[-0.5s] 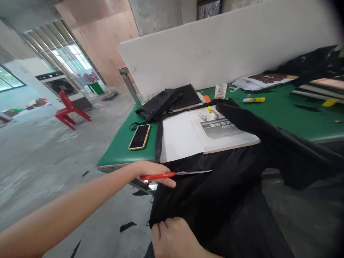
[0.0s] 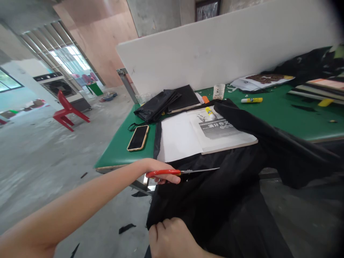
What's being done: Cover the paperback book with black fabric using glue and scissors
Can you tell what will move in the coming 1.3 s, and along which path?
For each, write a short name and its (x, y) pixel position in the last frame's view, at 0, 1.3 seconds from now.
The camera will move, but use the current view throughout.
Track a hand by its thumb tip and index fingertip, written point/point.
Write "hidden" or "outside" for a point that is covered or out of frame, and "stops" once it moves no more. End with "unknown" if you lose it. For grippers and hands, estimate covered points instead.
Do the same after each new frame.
right hand: (161, 241)/(156, 241) (151, 244)/(154, 244)

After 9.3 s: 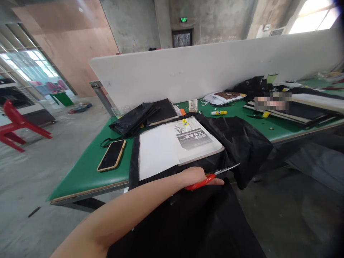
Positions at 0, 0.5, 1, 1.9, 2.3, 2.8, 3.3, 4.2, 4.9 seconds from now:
large black fabric sheet: hidden (207, 192) (208, 189) (211, 189) stops
left hand: (226, 186)/(202, 186) (222, 184)/(200, 190) (221, 184)/(201, 190) (222, 186)/(202, 192) (227, 185)/(206, 190) (220, 186)/(198, 189) (221, 181)/(200, 185) stops

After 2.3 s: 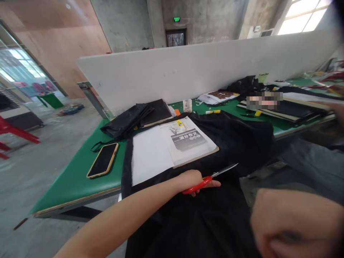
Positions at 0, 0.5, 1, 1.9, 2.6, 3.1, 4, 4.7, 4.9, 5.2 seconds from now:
red and yellow handled scissors: (210, 179) (204, 181) (203, 178) (205, 178) (205, 176) (202, 176) (203, 177) (199, 180) (201, 178) (206, 176)
left hand: (221, 187)/(201, 192) (214, 188)/(193, 191) (215, 183)/(195, 187) (216, 185)/(196, 187) (215, 183)/(195, 186) (212, 182)/(193, 186) (214, 185)/(197, 186) (209, 186)/(189, 193) (211, 186)/(193, 191) (217, 185)/(200, 190)

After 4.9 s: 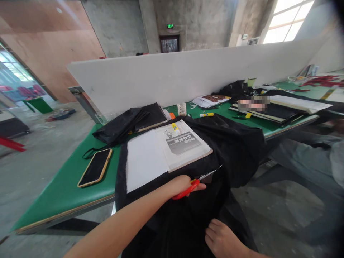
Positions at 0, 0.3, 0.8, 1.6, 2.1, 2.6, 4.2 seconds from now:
red and yellow handled scissors: (196, 181) (201, 179) (208, 177) (212, 176) (215, 176) stops
left hand: (206, 189)/(189, 195) (212, 187)/(195, 193) (219, 184)/(203, 190) (222, 182)/(203, 184) (227, 191)/(207, 182) (230, 186)/(208, 184) (230, 183)/(209, 192)
right hand: (205, 238)/(210, 242) (206, 239)/(209, 241) (205, 239)/(207, 241) (205, 240)/(209, 242) (203, 239)/(209, 243) (203, 246)/(209, 250) (205, 253)/(212, 257)

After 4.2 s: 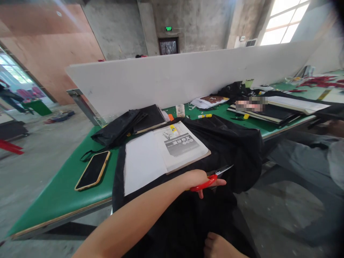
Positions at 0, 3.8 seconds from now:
red and yellow handled scissors: (213, 177) (208, 186)
left hand: (227, 185)/(207, 194) (215, 194)/(197, 195)

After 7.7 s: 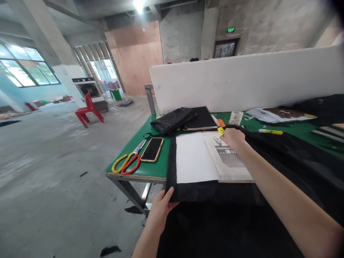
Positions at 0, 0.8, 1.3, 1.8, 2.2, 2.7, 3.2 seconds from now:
large black fabric sheet: (247, 204) (251, 209) (253, 210) (255, 210) (254, 209) (255, 212) (255, 212)
yellow glue stick: (221, 131) (171, 178) (170, 188) (170, 195) (181, 210) (172, 189) (181, 215)
right hand: (220, 136)/(225, 134) (170, 186)/(171, 178) (169, 194)/(167, 188) (171, 200)/(166, 192) (180, 217)/(177, 208) (172, 197)/(169, 188) (180, 222)/(177, 212)

